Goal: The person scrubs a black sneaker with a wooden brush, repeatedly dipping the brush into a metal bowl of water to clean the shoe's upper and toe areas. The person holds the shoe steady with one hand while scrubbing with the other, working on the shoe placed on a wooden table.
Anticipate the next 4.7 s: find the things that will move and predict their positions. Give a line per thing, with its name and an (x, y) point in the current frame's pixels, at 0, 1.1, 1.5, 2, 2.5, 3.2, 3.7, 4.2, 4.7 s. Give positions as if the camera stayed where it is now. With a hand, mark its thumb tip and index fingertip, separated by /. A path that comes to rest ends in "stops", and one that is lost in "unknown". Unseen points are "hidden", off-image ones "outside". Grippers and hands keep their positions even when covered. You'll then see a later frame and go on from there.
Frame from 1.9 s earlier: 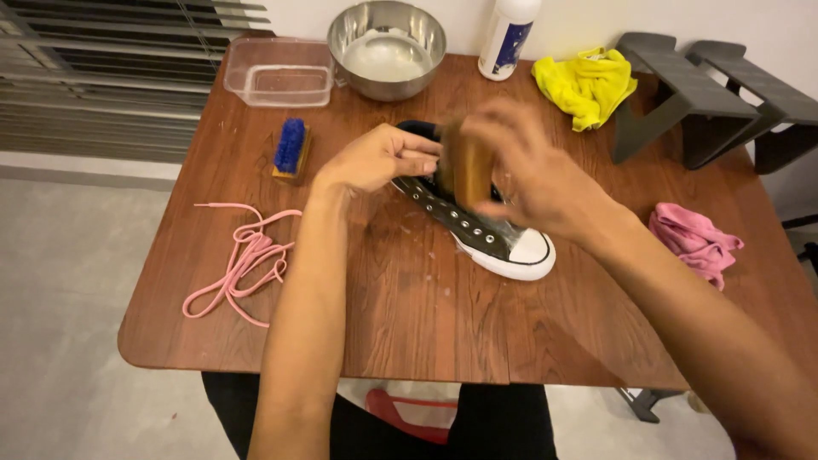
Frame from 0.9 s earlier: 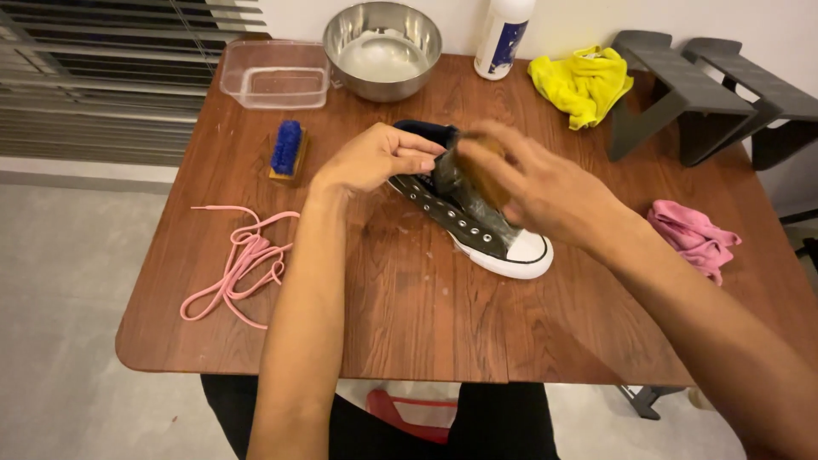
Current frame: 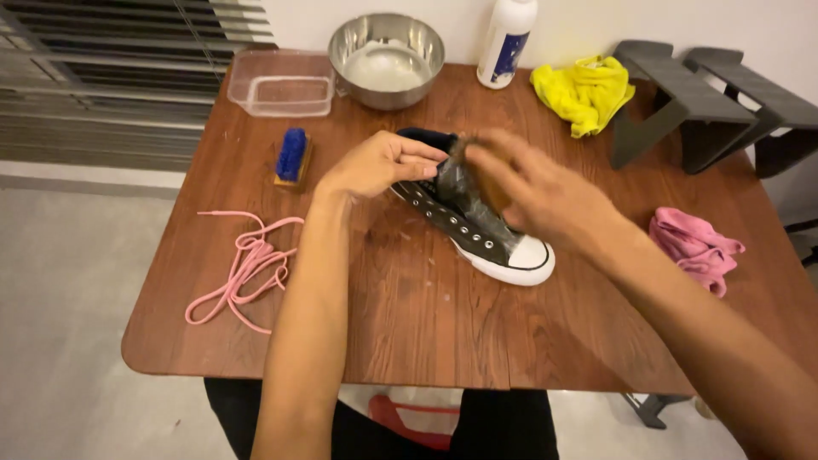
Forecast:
black sneaker with white toe: (468, 211) (471, 209) (471, 209) (466, 208) (464, 207) (468, 204) (499, 198) (498, 167) (501, 165)
wooden brush with brown bristles: (486, 179) (529, 218) (510, 177) (504, 214) (522, 227) (559, 215) (565, 203) (558, 169) (572, 157)
left hand: (435, 175)/(446, 153) (425, 171)/(439, 149) (448, 158)/(437, 156) (437, 161)/(426, 166) (429, 165)/(429, 162) (428, 175)/(426, 157) (473, 201)/(452, 195) (473, 198)/(471, 177) (463, 202)/(463, 184)
right hand: (511, 213)/(470, 150) (582, 252)/(504, 186) (524, 231)/(513, 135) (541, 255)/(485, 192) (557, 262)/(519, 196) (569, 266)/(575, 175) (547, 246)/(600, 174) (539, 203)/(596, 148) (546, 191)/(615, 137)

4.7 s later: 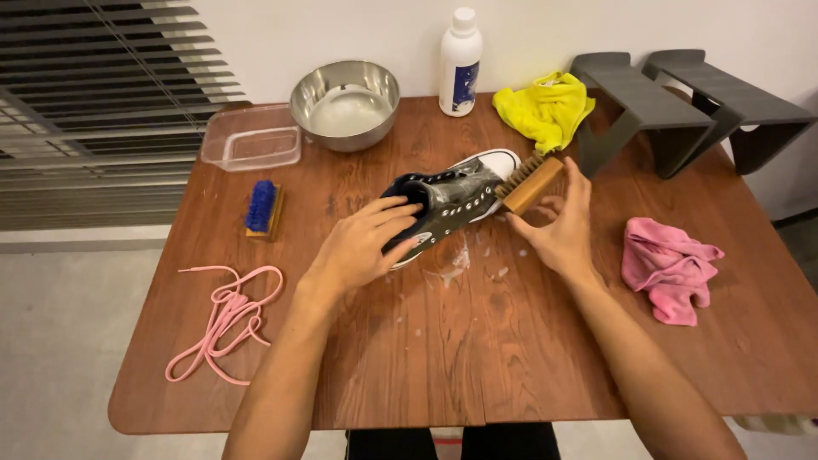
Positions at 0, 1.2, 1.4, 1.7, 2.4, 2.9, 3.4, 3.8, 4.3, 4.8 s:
wooden brush with brown bristles: (529, 183) (484, 219) (499, 201) (476, 216) (518, 201) (516, 200) (520, 189) (531, 180) (515, 189) (478, 217)
left hand: (415, 241)/(414, 224) (399, 222)/(396, 212) (405, 229)/(401, 218) (414, 236)/(412, 221) (430, 251)/(429, 240) stops
right hand: (507, 218)/(569, 159) (470, 263)/(508, 188) (482, 234)/(531, 175) (461, 258)/(503, 190) (499, 234)/(549, 176) (497, 233)/(547, 177) (500, 225)/(547, 163) (511, 217)/(559, 154) (499, 230)/(536, 157) (482, 243)/(500, 194)

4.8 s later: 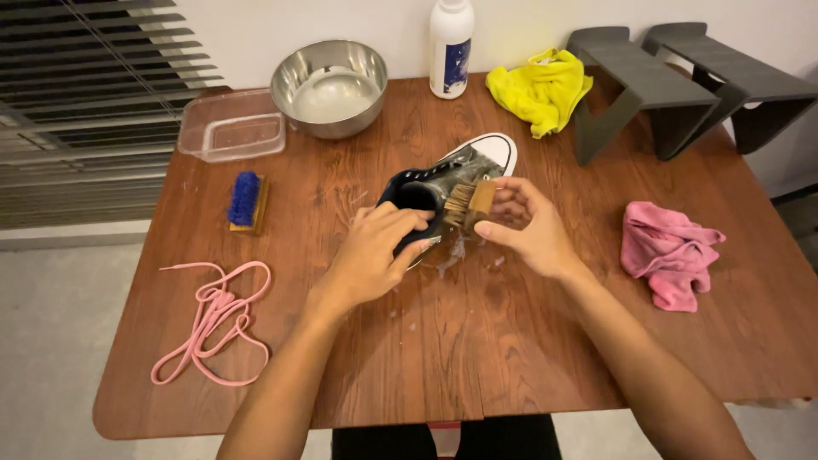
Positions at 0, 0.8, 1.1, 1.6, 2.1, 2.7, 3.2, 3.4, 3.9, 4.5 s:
wooden brush with brown bristles: (473, 204) (522, 167) (488, 193) (498, 185) (481, 197) (548, 156) (508, 180) (451, 223) (463, 219) (503, 189)
left hand: (428, 245)/(425, 233) (430, 245)/(427, 233) (430, 244)/(425, 231) (431, 245)/(426, 234) (429, 243)/(426, 232) (429, 243)/(426, 232) (411, 225)/(409, 213) (410, 223)/(406, 213) (405, 226)/(405, 219) (422, 238)/(418, 223)
right hand: (477, 232)/(496, 180) (503, 203)/(554, 132) (483, 236)/(514, 165) (483, 224)/(531, 158) (468, 250)/(510, 162) (519, 194)/(584, 133) (489, 219)/(542, 152) (439, 269)/(474, 185) (451, 262)/(483, 185) (492, 231)/(524, 158)

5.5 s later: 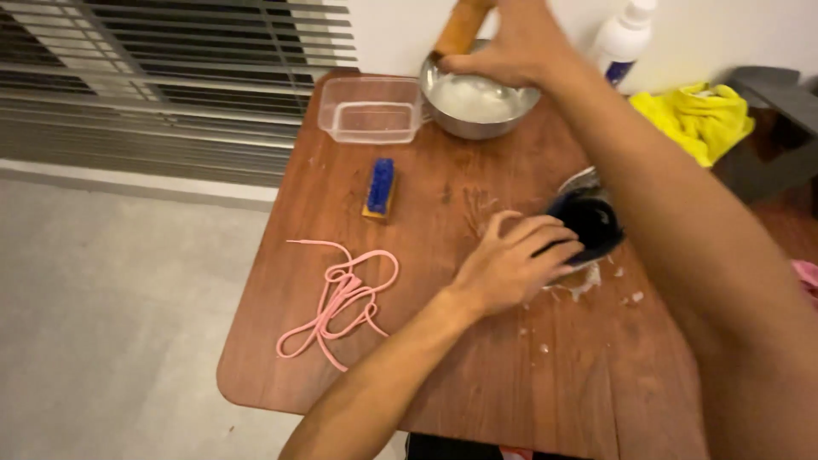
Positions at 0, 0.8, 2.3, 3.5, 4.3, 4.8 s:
black sneaker with white toe: (587, 220) (592, 199) (594, 216) (627, 196) stops
wooden brush with brown bristles: (461, 28) (361, 110) (687, 169) (597, 254) (634, 222) (596, 257)
left hand: (572, 260)/(577, 243) (533, 264)/(539, 268) (572, 260)/(558, 238) (571, 235)/(603, 223) (577, 225)/(566, 240) (569, 220)/(555, 242)
right hand: (419, 63)/(444, 12) (352, 119)/(379, 72) (735, 173)/(680, 144) (578, 295)/(634, 221) (605, 256)/(664, 198) (583, 303)/(625, 224)

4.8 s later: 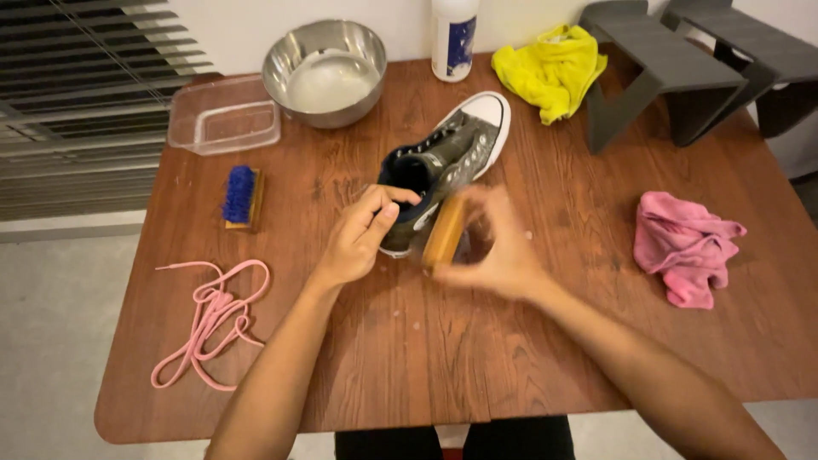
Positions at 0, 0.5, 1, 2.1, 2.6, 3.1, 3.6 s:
black sneaker with white toe: (444, 166) (443, 161) (441, 170) (431, 177) stops
wooden brush with brown bristles: (442, 231) (448, 219) (492, 176) (503, 168) (515, 158) (478, 194) (483, 187)
left hand: (393, 203)/(391, 226) (398, 203)/(398, 225) (398, 210)/(405, 222) (408, 233)/(397, 227) (392, 219)/(389, 221) (404, 214)/(396, 215) (395, 229)/(406, 210)
right hand: (437, 279)/(464, 193) (436, 267)/(483, 179) (467, 212)/(525, 151) (485, 205)/(529, 148) (487, 194)/(551, 137) (459, 235)/(503, 163) (472, 218)/(494, 173)

